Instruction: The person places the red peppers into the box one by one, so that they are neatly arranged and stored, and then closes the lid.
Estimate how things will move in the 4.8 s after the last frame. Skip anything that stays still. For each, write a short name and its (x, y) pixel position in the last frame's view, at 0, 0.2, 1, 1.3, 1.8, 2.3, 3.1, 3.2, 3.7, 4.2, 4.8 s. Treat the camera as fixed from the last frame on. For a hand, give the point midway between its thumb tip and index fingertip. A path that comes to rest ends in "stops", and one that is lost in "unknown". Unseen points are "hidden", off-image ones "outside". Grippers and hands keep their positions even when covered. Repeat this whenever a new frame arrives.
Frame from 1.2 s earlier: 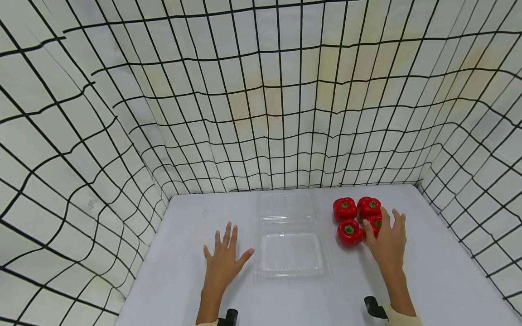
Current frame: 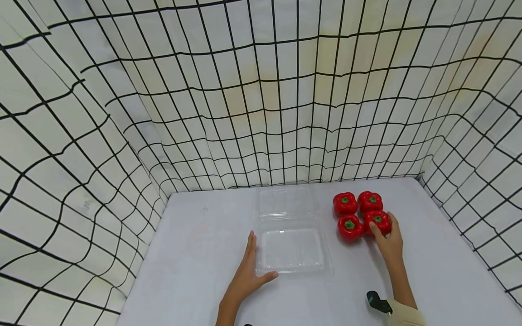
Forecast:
red bell pepper: (377, 224) (377, 224) (378, 226) (377, 227) (378, 229) (378, 228) (384, 225) (385, 225) (387, 213) (357, 206) (314, 216)
right hand: (370, 217) (369, 217) (369, 219) (367, 219) (368, 222) (368, 224) (377, 224) (379, 224) (379, 211) (349, 204) (307, 214)

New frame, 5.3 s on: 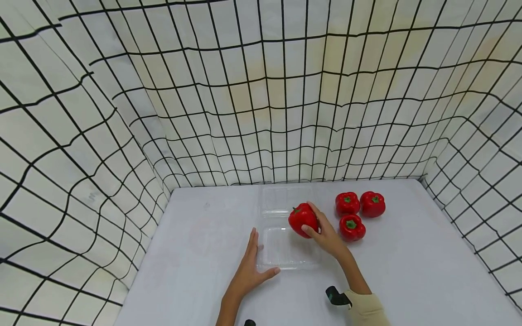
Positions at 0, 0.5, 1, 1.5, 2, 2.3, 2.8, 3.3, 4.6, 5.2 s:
red bell pepper: (303, 220) (289, 224) (281, 228) stops
right hand: (294, 215) (278, 222) (269, 226) (265, 227) (268, 227) (268, 227) (269, 227) stops

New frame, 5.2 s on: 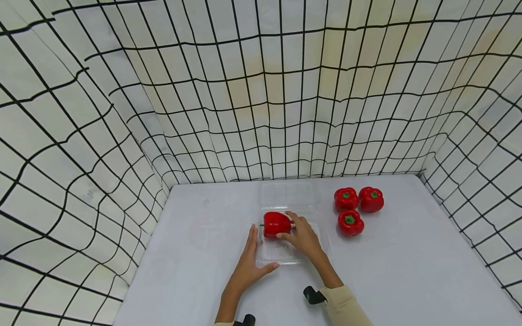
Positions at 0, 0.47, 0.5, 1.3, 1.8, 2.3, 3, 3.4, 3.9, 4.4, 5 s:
red bell pepper: (351, 223) (351, 223) (351, 223) (351, 223) (351, 222) (350, 223) (353, 219) (351, 216) (344, 213) (326, 212) (312, 217)
right hand: (272, 223) (281, 221) (282, 220) (342, 210) (341, 221) (339, 224) (339, 220) (337, 216) (331, 213) (317, 212) (301, 216)

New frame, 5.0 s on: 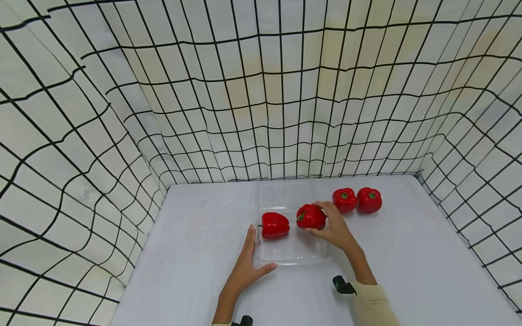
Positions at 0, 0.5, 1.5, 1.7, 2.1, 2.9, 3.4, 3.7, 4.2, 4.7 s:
right hand: (300, 217) (295, 221) (292, 223) (293, 224) (294, 223) (294, 224) (294, 224) (298, 220) (345, 199) (363, 197)

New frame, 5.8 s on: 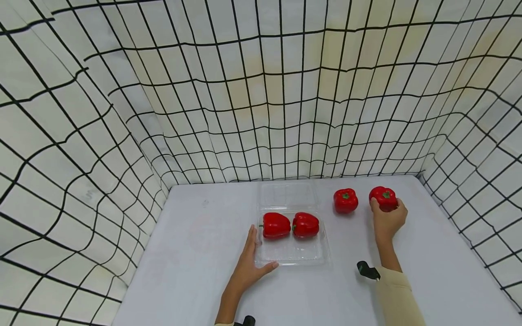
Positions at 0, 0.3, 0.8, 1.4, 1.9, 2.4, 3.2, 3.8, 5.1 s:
red bell pepper: (383, 198) (388, 198) (380, 195) (347, 199) (320, 211) (297, 224) (280, 240) (278, 246) (277, 248)
right hand: (376, 197) (380, 197) (368, 193) (336, 197) (313, 207) (290, 221) (268, 238) (266, 241) (268, 246)

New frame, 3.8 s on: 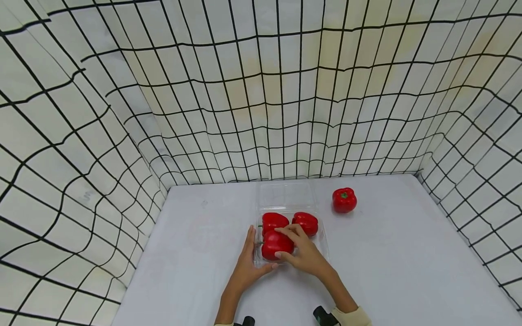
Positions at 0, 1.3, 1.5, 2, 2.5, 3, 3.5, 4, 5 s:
right hand: (265, 241) (267, 246) (268, 245) (269, 246) (269, 246) (285, 232) (330, 207) (338, 202) (332, 199)

